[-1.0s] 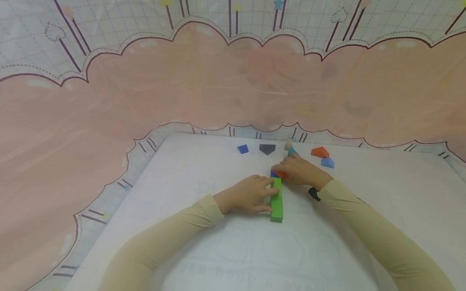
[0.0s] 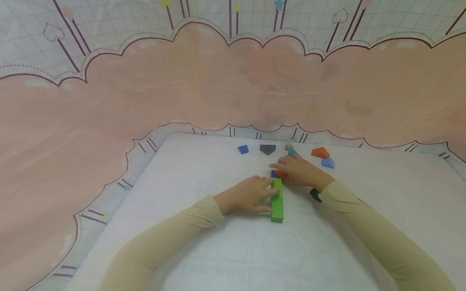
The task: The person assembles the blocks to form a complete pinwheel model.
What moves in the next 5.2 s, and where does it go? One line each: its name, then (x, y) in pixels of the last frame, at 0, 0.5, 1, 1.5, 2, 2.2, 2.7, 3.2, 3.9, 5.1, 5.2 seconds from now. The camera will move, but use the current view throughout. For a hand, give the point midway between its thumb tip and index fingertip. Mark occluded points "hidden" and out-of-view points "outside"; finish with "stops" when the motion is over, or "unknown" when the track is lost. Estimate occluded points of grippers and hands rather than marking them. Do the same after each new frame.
light blue block: (328, 163) (328, 163) (328, 163) (327, 163) (328, 165) (328, 166) (324, 166) (310, 165) (291, 165) (279, 167) (279, 167)
right hand: (271, 173) (290, 167) (322, 162) (325, 162) (326, 165) (326, 166) (321, 167) (307, 166) (289, 165) (277, 166) (276, 166)

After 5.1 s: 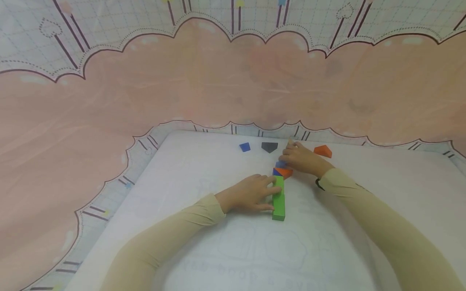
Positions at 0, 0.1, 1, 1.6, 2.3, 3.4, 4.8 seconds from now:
right hand: (279, 164) (278, 165) (276, 166) (276, 166) (276, 166) (296, 152) (288, 153)

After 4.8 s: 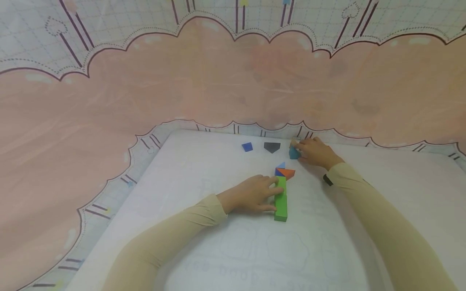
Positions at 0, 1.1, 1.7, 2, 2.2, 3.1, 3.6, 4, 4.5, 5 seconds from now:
teal block: (294, 154) (296, 158) (297, 160) (296, 160) (295, 160) (287, 159) (276, 160) stops
right hand: (291, 153) (291, 154) (292, 154) (294, 157) (292, 157) (285, 158) (275, 159) stops

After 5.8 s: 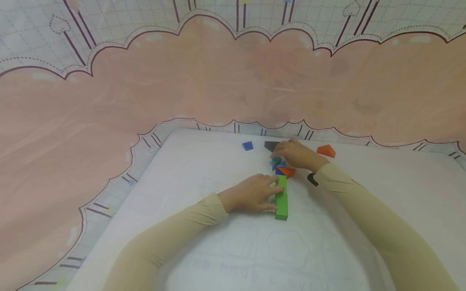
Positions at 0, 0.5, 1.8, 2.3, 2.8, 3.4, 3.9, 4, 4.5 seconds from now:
right hand: (273, 161) (274, 161) (276, 162) (276, 162) (276, 163) (276, 164) (279, 160) (282, 158) (306, 153)

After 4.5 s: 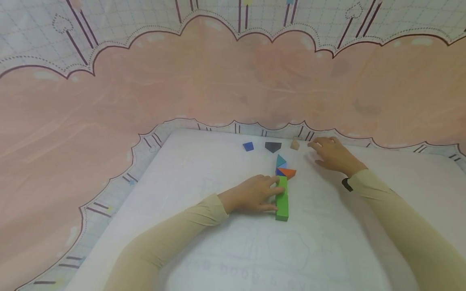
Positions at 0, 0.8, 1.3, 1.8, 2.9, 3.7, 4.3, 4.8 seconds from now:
natural wood block: (295, 145) (295, 145) (295, 145) (294, 145) (287, 147) (288, 151) (283, 151) (283, 151)
orange block: (325, 152) (321, 152) (310, 153) hidden hidden hidden hidden hidden
right hand: (307, 154) (321, 153) (303, 151) (292, 145) (284, 150) (286, 153) (279, 155) (285, 154)

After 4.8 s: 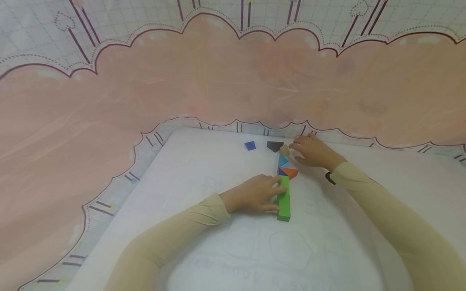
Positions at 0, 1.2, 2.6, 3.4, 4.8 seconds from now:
natural wood block: (285, 150) (285, 150) (285, 150) (287, 150) (266, 153)
left hand: (278, 201) (276, 195) (268, 169) (282, 146) (261, 151)
right hand: (287, 153) (281, 199) (278, 205) stops

